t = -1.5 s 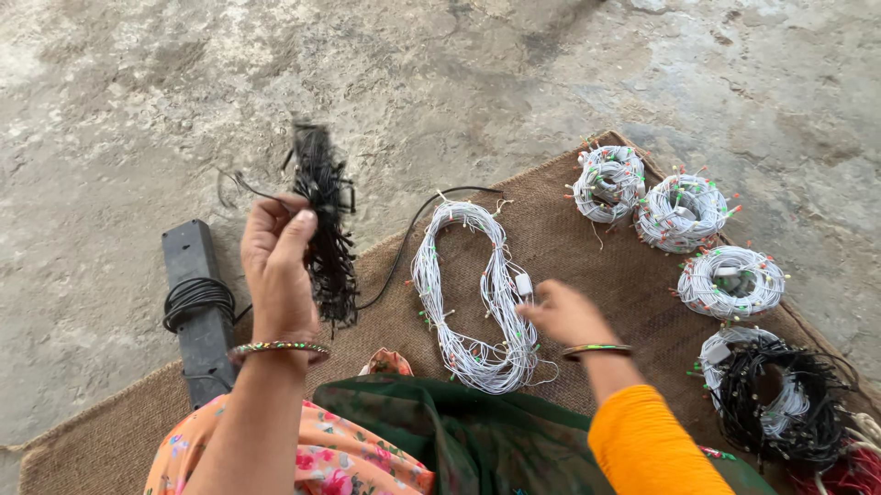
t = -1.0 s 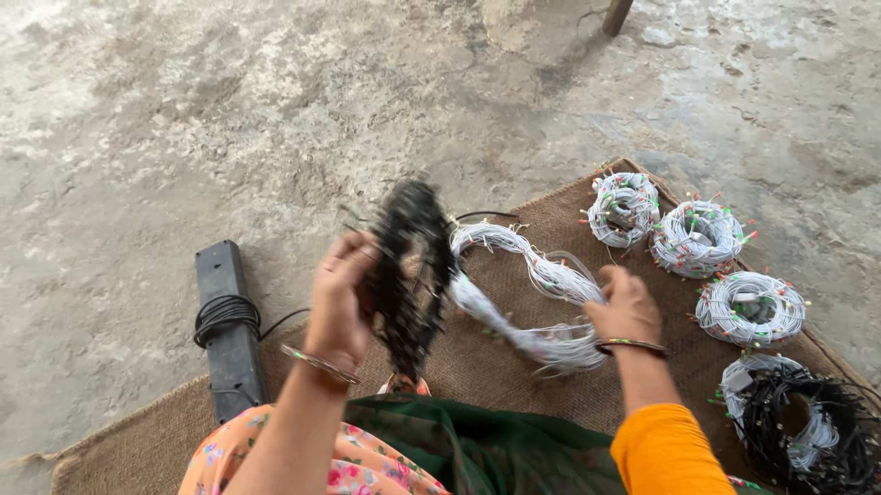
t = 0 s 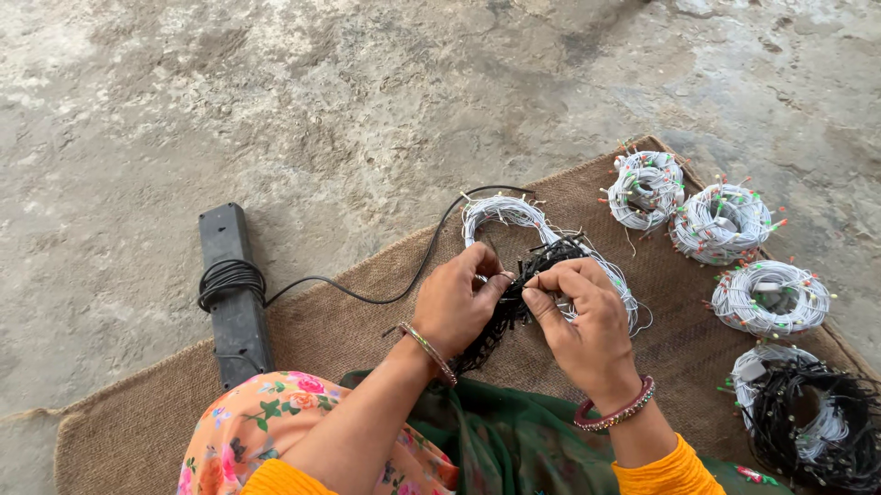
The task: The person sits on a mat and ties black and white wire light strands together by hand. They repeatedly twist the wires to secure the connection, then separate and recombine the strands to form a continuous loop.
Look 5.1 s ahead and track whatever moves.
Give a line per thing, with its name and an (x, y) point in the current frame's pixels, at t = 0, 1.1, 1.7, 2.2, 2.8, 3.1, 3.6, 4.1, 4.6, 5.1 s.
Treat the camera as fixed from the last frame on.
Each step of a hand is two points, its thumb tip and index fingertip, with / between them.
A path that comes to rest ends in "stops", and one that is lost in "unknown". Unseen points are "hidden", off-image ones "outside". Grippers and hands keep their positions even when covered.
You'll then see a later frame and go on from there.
black string light coil: (512, 302) (497, 309) (498, 305) (497, 307) (498, 308) (497, 314) (498, 323) (504, 320) (484, 340) (501, 314)
left hand: (509, 279)/(495, 275) (490, 261)/(505, 264) (497, 279)/(504, 260) (480, 281)/(490, 287) (450, 234)/(459, 267) (505, 310)/(498, 301) (497, 299)/(478, 302) (507, 322)/(489, 304) (489, 325)/(474, 290) (512, 343)/(500, 299)
right hand: (527, 293)/(535, 287) (535, 280)/(538, 283) (536, 279)/(538, 283) (537, 278)/(537, 283) (558, 264)/(552, 265) (553, 270)/(547, 272) (525, 307)/(530, 294) (551, 286)/(544, 273) (537, 302)/(542, 306) (604, 268)/(586, 263)

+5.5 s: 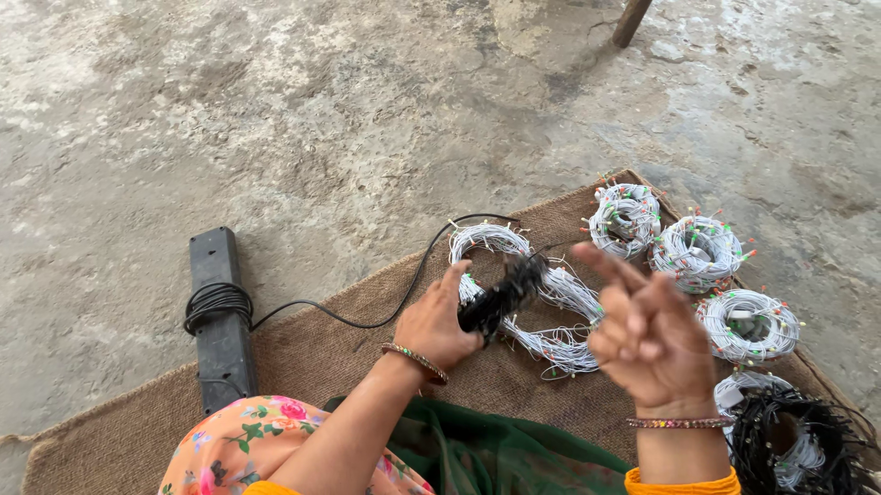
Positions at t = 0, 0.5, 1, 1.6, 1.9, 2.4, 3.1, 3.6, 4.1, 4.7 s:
black string light coil: (496, 300) (491, 294) (417, 281) (445, 301) (466, 328) (420, 280) (428, 296) (496, 322) (581, 286) (693, 271)
left hand: (478, 337)/(461, 260) (456, 309)/(448, 301) (420, 276)/(421, 272) (440, 296)/(464, 290) (454, 336)/(460, 340) (429, 273)/(433, 280) (434, 275)/(453, 267) (450, 268)/(484, 268) (360, 225)/(387, 221) (295, 221)/(246, 232)
right hand: (666, 274)/(589, 258) (669, 305)/(620, 296) (741, 293)/(751, 274) (503, 326)/(495, 290) (480, 327)/(499, 303) (503, 333)/(515, 360) (521, 316)/(535, 267) (509, 308)/(504, 283) (634, 269)/(621, 242) (814, 314)/(801, 270)

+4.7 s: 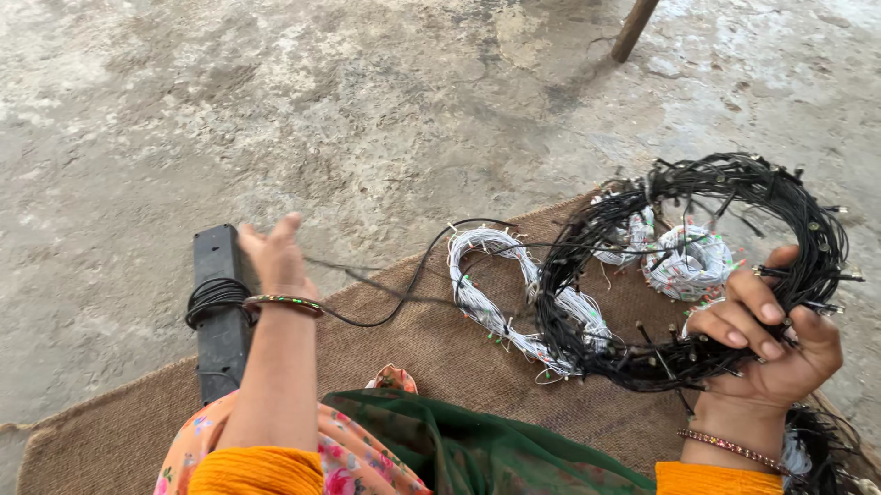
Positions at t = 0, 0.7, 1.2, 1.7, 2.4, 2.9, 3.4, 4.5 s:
black string light coil: (688, 272) (723, 279) (669, 297) (553, 294) (473, 297) (510, 346) (493, 362) (495, 366)
left hand: (302, 216)/(253, 226) (276, 214)/(242, 217) (432, 285)/(409, 232) (537, 359)/(534, 350) (430, 227)/(468, 258) (501, 368)/(505, 315) (490, 346)/(484, 323) (494, 305)/(489, 324)
right hand: (803, 315)/(791, 274) (847, 306)/(828, 275) (734, 291)/(714, 253) (645, 272)/(586, 240) (479, 356)/(480, 334) (517, 347)/(505, 360) (522, 336)/(519, 300) (507, 321)/(508, 320)

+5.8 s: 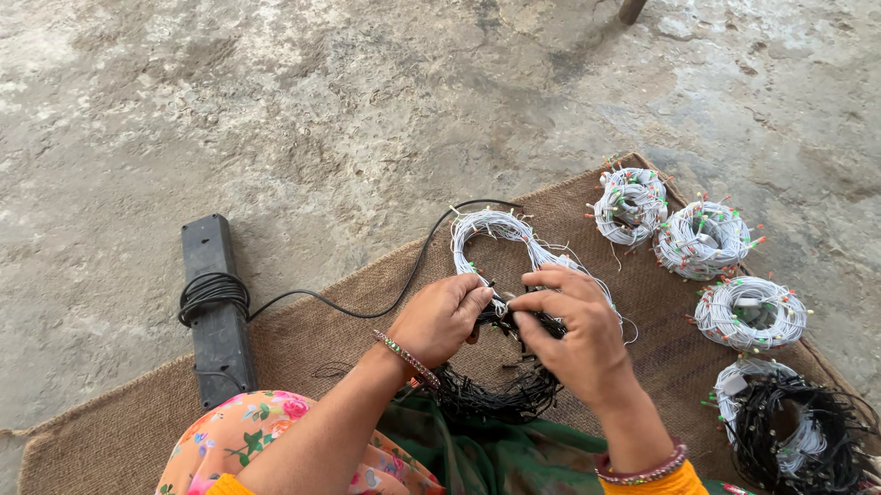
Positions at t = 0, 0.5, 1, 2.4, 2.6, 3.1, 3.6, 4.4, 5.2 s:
black string light coil: (496, 364) (492, 366) (491, 366) (515, 368) stops
left hand: (492, 292)/(485, 308) (493, 294)/(485, 308) (495, 297)/(483, 310) (486, 316)/(490, 298) (473, 298)/(474, 283) (486, 321)/(488, 310) (488, 319)/(486, 309) (491, 316)/(491, 309) (482, 318)/(482, 307)
right hand: (521, 318)/(519, 305) (511, 318)/(512, 306) (512, 319)/(514, 309) (502, 331)/(516, 323) (504, 332)/(516, 320) (500, 335)/(514, 325) (498, 336)/(518, 331) (502, 335)/(516, 322) (501, 333)/(515, 317)

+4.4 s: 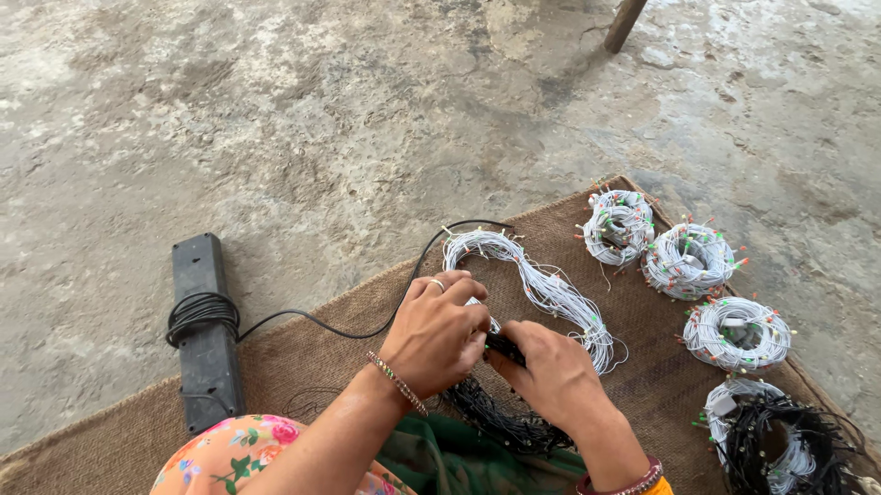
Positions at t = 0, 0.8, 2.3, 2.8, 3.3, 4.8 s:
left hand: (481, 337)/(481, 330) (471, 338)/(472, 327) (462, 330)/(465, 318) (470, 330)/(470, 322) (477, 348)/(481, 347) (490, 330)/(495, 312)
right hand: (492, 355)/(505, 343) (491, 354)/(505, 336) (498, 350)/(512, 334) (496, 350)/(511, 338) (509, 344)/(519, 325) (517, 340)/(527, 323)

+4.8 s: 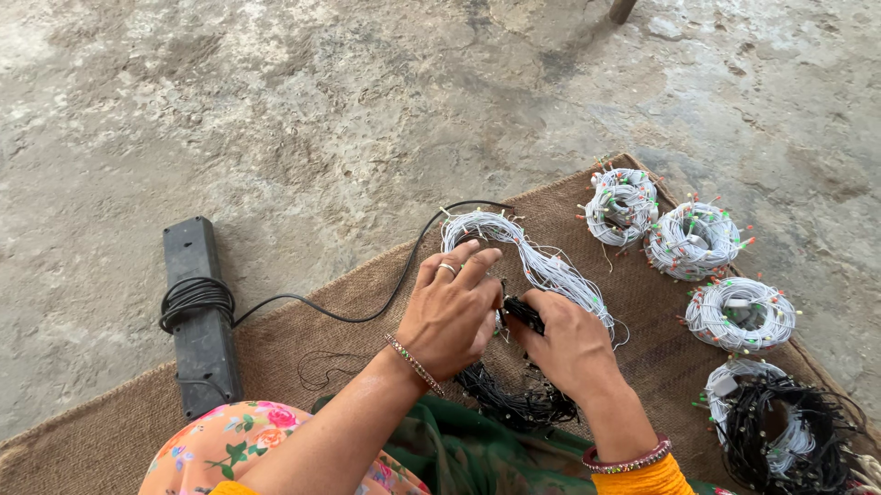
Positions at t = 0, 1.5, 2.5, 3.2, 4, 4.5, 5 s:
left hand: (488, 312)/(493, 295) (486, 313)/(486, 301) (485, 312)/(483, 303) (505, 316)/(490, 301) (497, 314)/(495, 305) (484, 286)/(484, 290) (501, 309)/(492, 301)

